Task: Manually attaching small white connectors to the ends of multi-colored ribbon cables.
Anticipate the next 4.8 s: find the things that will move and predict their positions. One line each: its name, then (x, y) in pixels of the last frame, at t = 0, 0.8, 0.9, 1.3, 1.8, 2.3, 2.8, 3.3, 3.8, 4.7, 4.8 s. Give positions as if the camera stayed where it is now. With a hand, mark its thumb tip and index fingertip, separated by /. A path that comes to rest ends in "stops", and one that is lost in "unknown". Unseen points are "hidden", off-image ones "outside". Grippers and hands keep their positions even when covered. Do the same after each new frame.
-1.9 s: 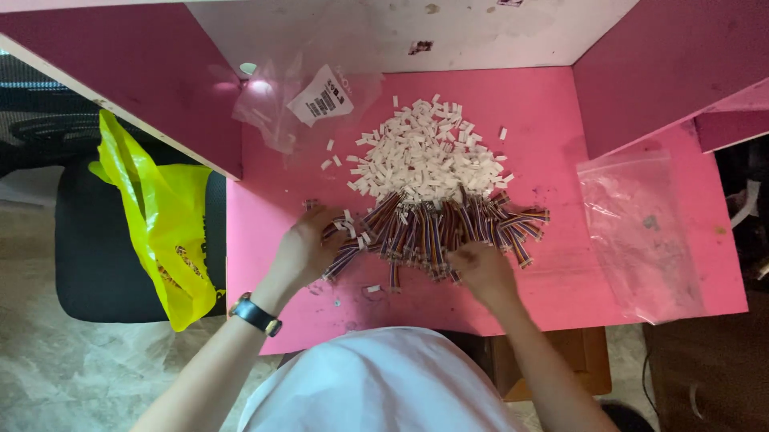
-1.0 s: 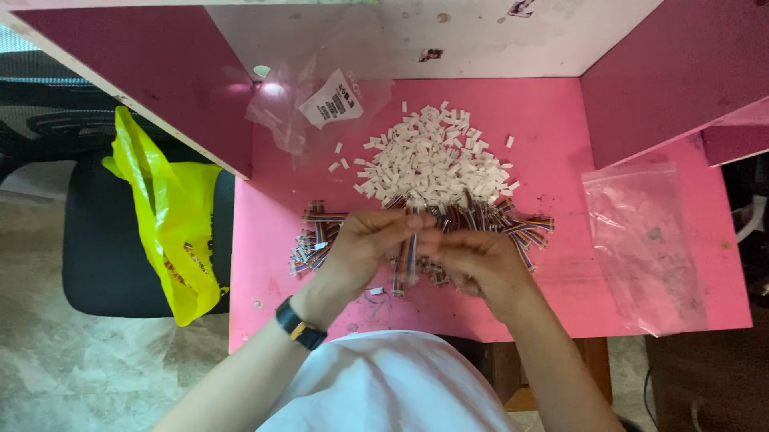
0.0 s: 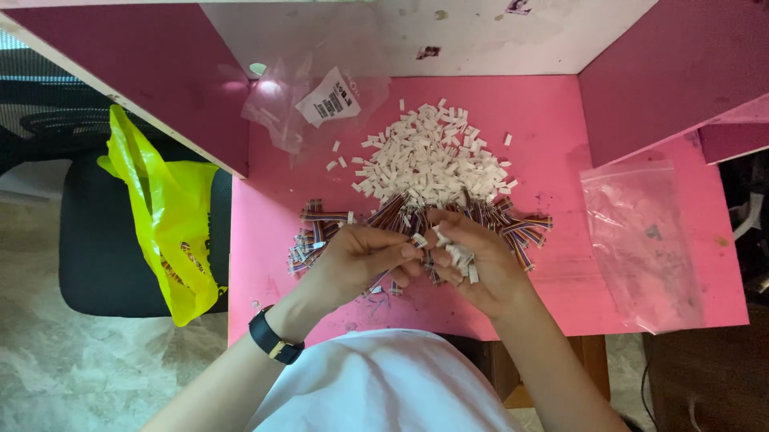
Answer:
multi-colored ribbon cable: (390, 266) (368, 276) (366, 275) (366, 274) (405, 257) (409, 253) (404, 245) (410, 247) (399, 246) (407, 235) (409, 234)
small white connector: (419, 240) (421, 257) (421, 257) (422, 253) (417, 255) (424, 246) (416, 246) (420, 246) (414, 245) (419, 235) (420, 232)
handful of small white connectors: (460, 258) (469, 281) (468, 280) (466, 275) (450, 258) (458, 259) (450, 251) (456, 260) (449, 251) (454, 274) (455, 276)
left hand: (408, 250)/(419, 249) (401, 265)/(412, 266) (401, 264)/(411, 265) (406, 265)/(411, 265) (404, 265)/(405, 268) (402, 255)/(408, 265) (400, 254)/(410, 256) (400, 248)/(412, 256) (391, 256)/(403, 266) (401, 242)/(397, 243) (408, 246)/(401, 245)
right hand: (445, 224)/(429, 214) (435, 258)/(418, 243) (434, 260)/(419, 244) (433, 260)/(424, 239) (417, 263)/(417, 250) (425, 251)/(423, 237) (419, 255)/(416, 241) (423, 252)/(419, 236) (416, 254)/(412, 241) (422, 241)/(416, 225) (424, 240)/(417, 224)

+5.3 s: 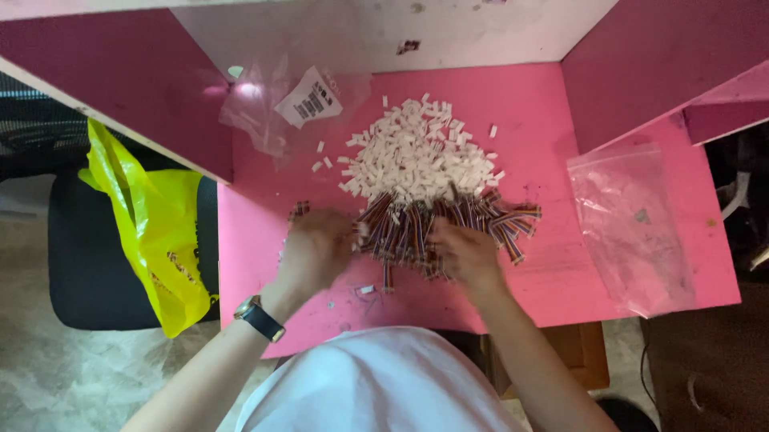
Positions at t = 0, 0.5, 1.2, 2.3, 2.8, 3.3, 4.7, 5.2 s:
multi-colored ribbon cable: (330, 223) (310, 214) (310, 214) (310, 214) (310, 214) hidden hidden hidden
multi-colored ribbon cable: hidden (463, 227) (399, 260) (378, 266) (360, 267) (356, 263) (388, 243) (321, 220)
small white connector: (368, 220) (337, 214) (337, 214) (337, 214) hidden hidden hidden hidden
small white connector: hidden hidden hidden (419, 242) (418, 245) (415, 247) (405, 245) (347, 208)
handful of small white connectors: hidden hidden (477, 265) (455, 270) (464, 270) (469, 272) (443, 248) (474, 243)
left hand: (349, 236)/(351, 232) (393, 235)/(397, 239) (421, 241)/(432, 242) (404, 254)/(418, 259) (398, 254)/(405, 263) (397, 255)/(402, 260) (386, 249)/(389, 259) (340, 218)/(341, 219)
right hand: (440, 226)/(435, 235) (470, 242)/(473, 246) (445, 225)/(432, 227) (427, 238)/(408, 232) (433, 246)/(416, 233) (433, 249)/(418, 236) (409, 254)/(408, 240) (468, 209)/(459, 219)

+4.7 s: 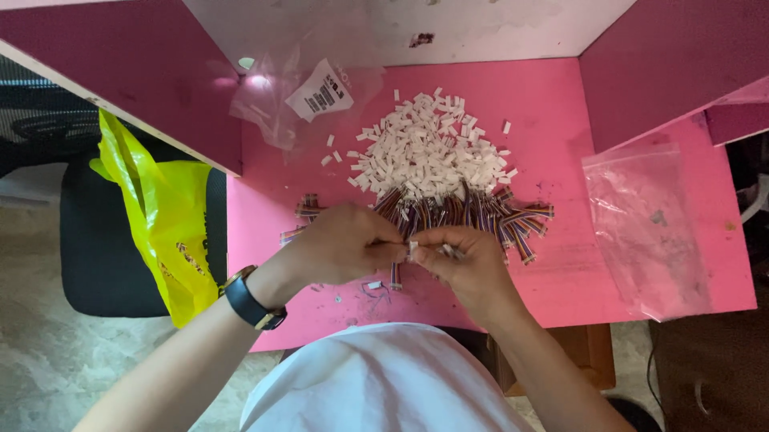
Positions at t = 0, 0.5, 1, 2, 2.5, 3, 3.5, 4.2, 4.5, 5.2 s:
multi-colored ribbon cable: (396, 246) (327, 220) (299, 215) stops
multi-colored ribbon cable: hidden hidden (428, 241) (421, 254) (406, 264) (389, 270) (377, 271) (365, 273) (410, 258) (408, 253)
small white connector: (413, 248) (353, 208) (315, 193) stops
handful of small white connectors: (451, 251) (482, 246) (484, 251) (489, 262) (472, 257) (468, 272) (468, 263) (491, 281) (491, 281) (460, 245)
left hand: (393, 252)/(395, 262) (346, 218)/(346, 218) (428, 244)/(415, 232) (434, 224)/(443, 228) (430, 243)/(435, 247) (406, 263)/(421, 262) (409, 270)/(425, 269) (411, 265)/(414, 272) (412, 263)/(418, 267) (407, 260)/(414, 259)
right hand: (416, 256)/(415, 242) (476, 211)/(466, 221) (432, 253)/(440, 241) (465, 233)/(449, 231) (446, 222)/(438, 224) (445, 247)/(427, 236) (438, 263)/(425, 242) (448, 262)/(436, 248) (446, 255)/(433, 240) (432, 256)/(428, 242)

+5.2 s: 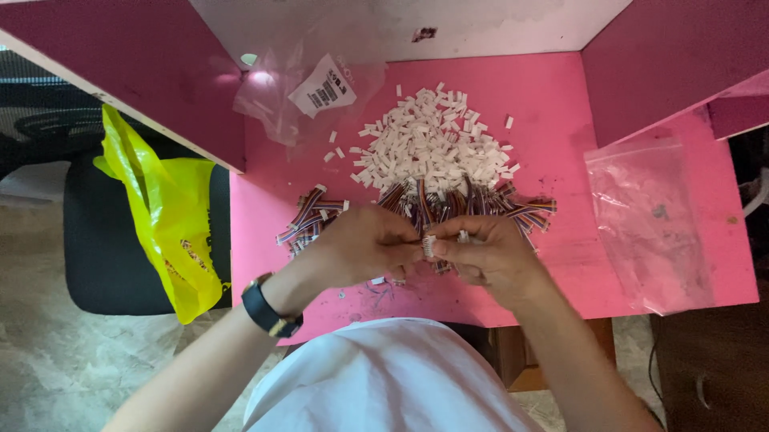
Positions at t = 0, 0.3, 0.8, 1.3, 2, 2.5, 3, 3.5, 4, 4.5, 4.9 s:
multi-colored ribbon cable: (415, 246) (411, 243) (405, 243) (404, 242) (418, 224) (417, 222) (322, 222) (312, 225) (312, 225) (312, 225) hidden
multi-colored ribbon cable: hidden hidden hidden hidden hidden hidden (428, 214) (419, 205) (420, 244) (401, 244) (402, 263)
small white connector: (429, 246) (423, 242) (424, 240) (419, 242) (433, 222) (428, 222) (337, 208) (331, 207) (331, 207) (331, 207) hidden
handful of small white connectors: (465, 239) (458, 242) (458, 239) (453, 241) (467, 246) (461, 245) (468, 246) (475, 246) (482, 246) (470, 242) (464, 276)
left hand: (413, 254)/(420, 253) (409, 255)/(418, 254) (400, 246)/(410, 258) (393, 244)/(400, 255) (414, 232)/(408, 229) (412, 233)/(410, 236) (346, 213)/(343, 203) (435, 227)/(438, 234) (431, 227)/(440, 238) (416, 216)/(425, 220) (419, 260)/(429, 267)
right hand: (438, 250)/(433, 237) (428, 252)/(426, 238) (429, 245)/(427, 231) (422, 251)/(420, 236) (440, 228)/(432, 217) (434, 231)/(429, 222) (427, 232)/(442, 223) (438, 233)/(435, 234) (458, 205)/(443, 221) (462, 204)/(434, 204) (435, 239)/(430, 238)

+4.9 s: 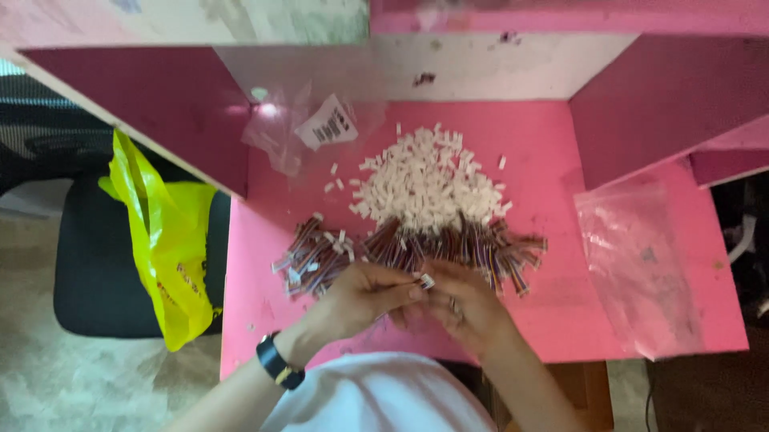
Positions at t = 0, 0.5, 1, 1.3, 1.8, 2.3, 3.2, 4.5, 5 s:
multi-colored ribbon cable: (396, 294) (388, 292) (367, 294) (364, 295) (367, 290) (366, 289) (406, 278) (402, 260) (408, 267)
small white connector: (427, 281) (423, 274) (421, 280) (421, 281) (423, 275) (424, 279) (421, 280) (426, 260) (418, 267)
handful of small white connectors: (457, 310) (456, 307) (470, 308) (469, 306) (473, 302) (472, 304) (466, 293) (460, 304) (449, 308)
left hand: (413, 292)/(422, 299) (412, 286)/(420, 290) (403, 286)/(410, 292) (405, 287)/(408, 291) (407, 285)/(413, 289) (404, 286)/(410, 290) (404, 285)/(409, 291) (406, 263)/(406, 257) (407, 270)/(408, 262)
right hand: (430, 272)/(425, 270) (427, 279)/(417, 271) (434, 287)/(420, 268) (434, 287)/(420, 270) (439, 281)/(423, 265) (436, 289)/(425, 268) (430, 287)/(424, 272) (431, 268)/(425, 256) (418, 271)/(418, 259)

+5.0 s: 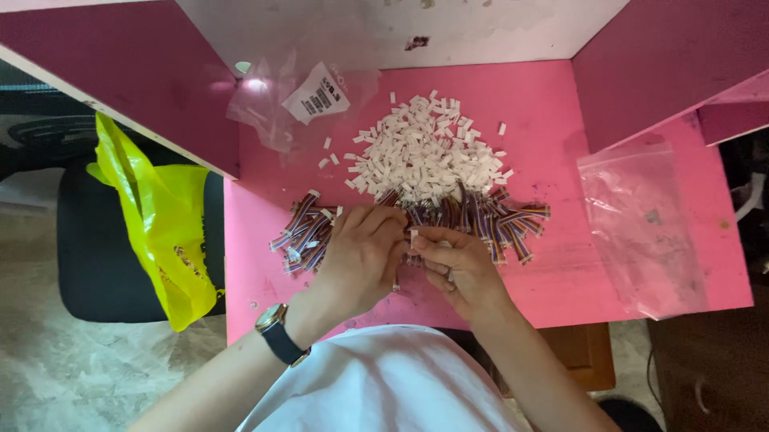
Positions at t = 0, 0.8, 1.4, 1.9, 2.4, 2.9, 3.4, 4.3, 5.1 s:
multi-colored ribbon cable: (405, 239) (318, 218) stops
multi-colored ribbon cable: hidden (459, 236) (427, 239) (421, 274) (411, 283) (392, 269) (380, 283) (360, 280) (365, 278)
small white connector: (415, 239) (337, 199) stops
small white connector: hidden hidden hidden hidden hidden (424, 230) (420, 254) (420, 262) (422, 263)
handful of small white connectors: (448, 278) (457, 274) (464, 271) (482, 277) (469, 272) (457, 267) (454, 286) (466, 288) hidden
left hand: (403, 242)/(404, 234) (389, 239)/(391, 236) (428, 211)/(441, 218) (439, 258)/(431, 278) (432, 263)/(430, 280) (413, 244)/(421, 249) (406, 265)/(418, 265) (401, 273)/(403, 277) (406, 274)/(409, 275)
right hand: (415, 243)/(415, 231) (466, 252)/(467, 253) (434, 268)/(433, 275) (447, 229)/(449, 244) (435, 236)/(430, 240) (448, 217)/(418, 220) (427, 262)/(414, 248) (434, 270)/(418, 248) (436, 269)/(425, 253)

